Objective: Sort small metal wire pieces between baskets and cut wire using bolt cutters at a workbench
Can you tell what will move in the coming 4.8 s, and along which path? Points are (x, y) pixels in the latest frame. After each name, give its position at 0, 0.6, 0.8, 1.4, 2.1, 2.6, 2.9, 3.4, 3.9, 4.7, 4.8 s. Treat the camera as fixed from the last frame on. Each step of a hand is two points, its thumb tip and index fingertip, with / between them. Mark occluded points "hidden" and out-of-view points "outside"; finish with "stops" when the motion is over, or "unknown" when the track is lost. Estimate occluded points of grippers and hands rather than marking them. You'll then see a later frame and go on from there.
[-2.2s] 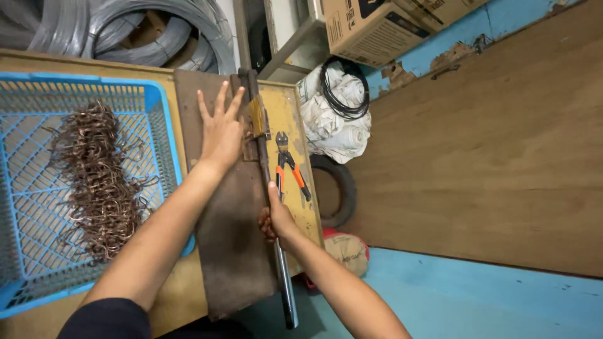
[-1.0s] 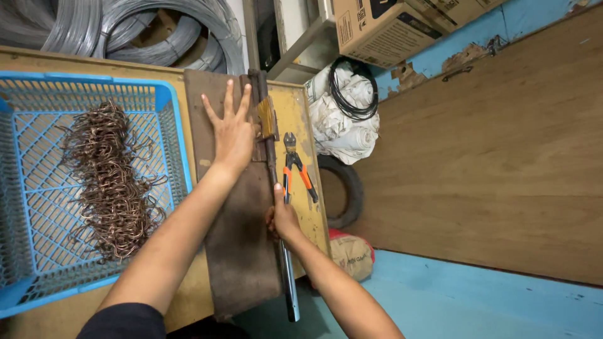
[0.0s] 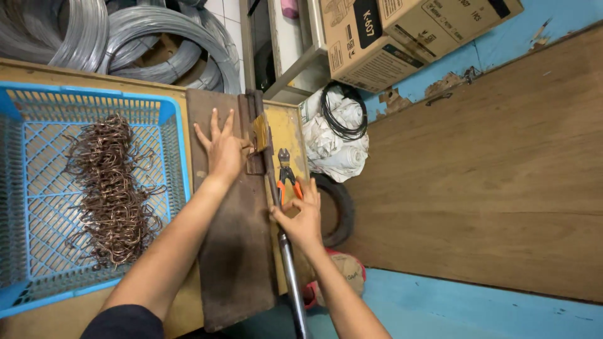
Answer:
long metal bender lever: (277, 206) (286, 203) (273, 204) (267, 200) stops
small copper wire piece: (253, 150) (259, 176) (238, 175) (111, 158) (103, 161) hidden hidden hidden hidden hidden hidden
left hand: (252, 151)/(251, 145) (251, 180)/(250, 177) (222, 177)/(222, 174) (103, 159)/(99, 156) (93, 164)/(87, 158) (63, 199)/(67, 185) outside outside outside outside outside
right hand: (272, 209)/(282, 211) (280, 204)/(290, 205) (269, 211)/(280, 211) (187, 183)/(184, 167) (139, 185)/(111, 162) (124, 178)/(110, 161) outside outside outside outside (27, 167)/(25, 163)

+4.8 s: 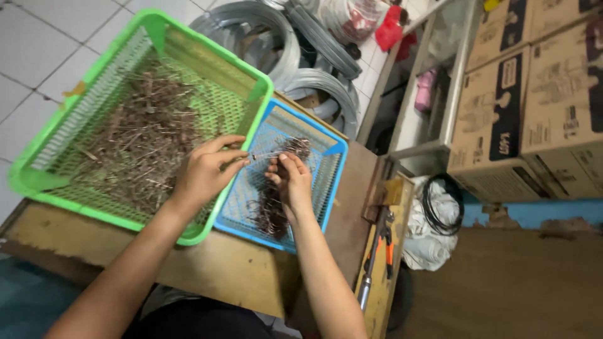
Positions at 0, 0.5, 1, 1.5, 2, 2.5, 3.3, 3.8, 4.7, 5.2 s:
long metal bender lever: (373, 250) (373, 250) (376, 254) (377, 259) (393, 262) (393, 261) (385, 258) stops
small copper wire piece: (265, 155) (349, 191) (386, 204) (372, 196) (371, 198) (375, 198) (386, 205) (389, 206) stops
left hand: (245, 162)/(250, 155) (338, 190)/(339, 188) (374, 201)/(375, 198) (363, 195)/(363, 192) (363, 194)/(362, 191) (368, 195)/(365, 193) (383, 199)/(382, 200) (388, 200)/(384, 205) stops
right hand: (282, 158)/(280, 155) (359, 199)/(356, 196) (379, 258)/(382, 264) (371, 269)/(375, 277) (388, 273)/(392, 278) (388, 272)/(391, 279) (377, 270)/(379, 278) (397, 256)/(363, 257) (387, 249)/(358, 273) (387, 248)/(359, 274)

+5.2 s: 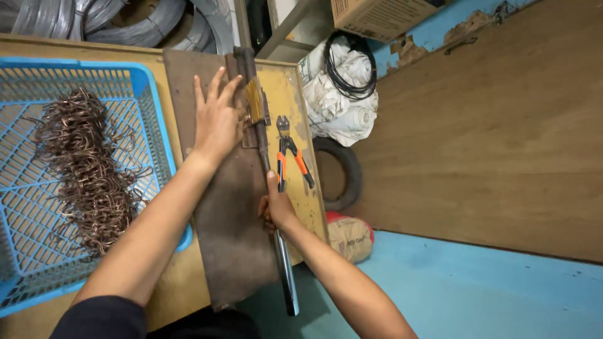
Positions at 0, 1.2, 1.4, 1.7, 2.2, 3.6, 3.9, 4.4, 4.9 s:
small copper wire piece: (251, 120) (253, 121) (251, 122) (250, 122) (246, 122) (214, 167) (165, 175) (72, 152) (66, 146)
left hand: (243, 116)/(244, 120) (249, 114)/(249, 115) (248, 113)/(247, 114) (244, 114)/(247, 116) (242, 116)/(241, 121) (199, 169)/(196, 168) (143, 178)/(141, 176) (62, 152)/(59, 148) (54, 147)/(53, 141)
right hand: (269, 175)/(256, 217) (269, 175)/(256, 216) (267, 173)/(255, 210) (266, 179)/(272, 179) (266, 192)/(277, 194) (263, 195)/(273, 192) (186, 187)/(183, 166) (88, 162)/(73, 153) (103, 161)/(76, 147)

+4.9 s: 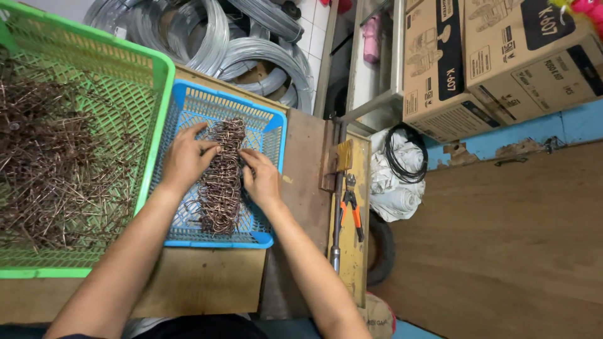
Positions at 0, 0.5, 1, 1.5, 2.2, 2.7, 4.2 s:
small copper wire piece: hidden hidden hidden hidden (77, 164) (203, 167) (325, 165)
left hand: (220, 149)/(220, 146) (197, 172)/(203, 167) (52, 186)/(38, 167) (41, 174)/(38, 166) (70, 156)/(72, 149) (188, 174)/(193, 171) (315, 164)/(314, 162)
right hand: (246, 167)/(238, 153) (216, 156)/(218, 153) (59, 166)/(86, 160) (78, 146)/(78, 152) (76, 185)/(75, 173) (215, 164)/(215, 160) (337, 224)/(340, 227)

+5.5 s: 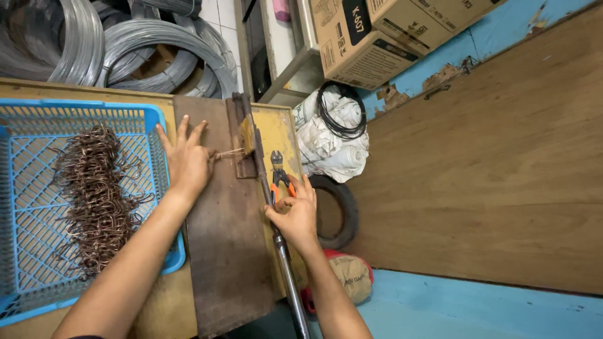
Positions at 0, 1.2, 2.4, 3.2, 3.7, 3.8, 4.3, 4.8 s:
long metal bender lever: (270, 205) (263, 209) (265, 207) (260, 202) (260, 203) (260, 203) (258, 202) (260, 206)
small copper wire piece: (229, 153) (248, 152) stops
left hand: (220, 154)/(216, 153) (234, 152)/(240, 147) (237, 145)/(241, 149) stops
right hand: (266, 210)/(274, 211) (259, 213)/(266, 213) (267, 193)/(259, 232) (257, 194)/(246, 234) (256, 193)/(245, 233) (259, 195)/(249, 233) (256, 195)/(247, 237) (257, 200)/(248, 235)

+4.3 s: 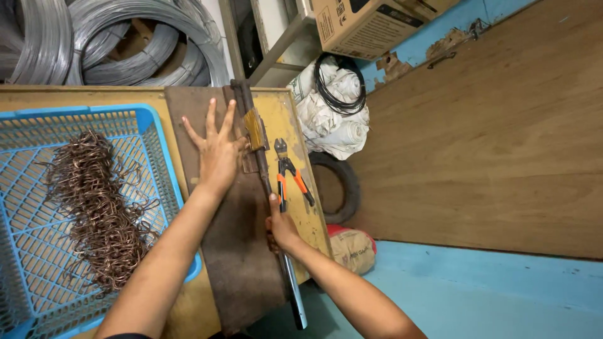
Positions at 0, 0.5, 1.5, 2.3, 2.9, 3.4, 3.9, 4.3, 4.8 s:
long metal bender lever: (272, 203) (273, 205) (272, 207) (278, 207) (290, 197) (283, 203) (272, 204) stops
small copper wire piece: (252, 148) (251, 149) (253, 149) (252, 149) (255, 152) (245, 171) (225, 170) (180, 209) (107, 257)
left hand: (248, 142)/(247, 145) (246, 144)/(247, 145) (246, 148)/(244, 145) (244, 150)/(244, 145) (244, 155)/(245, 149) (237, 173)/(233, 171) (214, 175)/(210, 174) (167, 217)/(162, 215) (97, 265)/(93, 262)
right hand: (269, 196)/(262, 239) (269, 199)/(262, 234) (265, 207)/(279, 206) (272, 207)/(279, 206) (285, 195)/(293, 195) (277, 204)/(287, 202) (268, 206)/(276, 205) (215, 210)/(217, 193) (119, 262)/(114, 255)

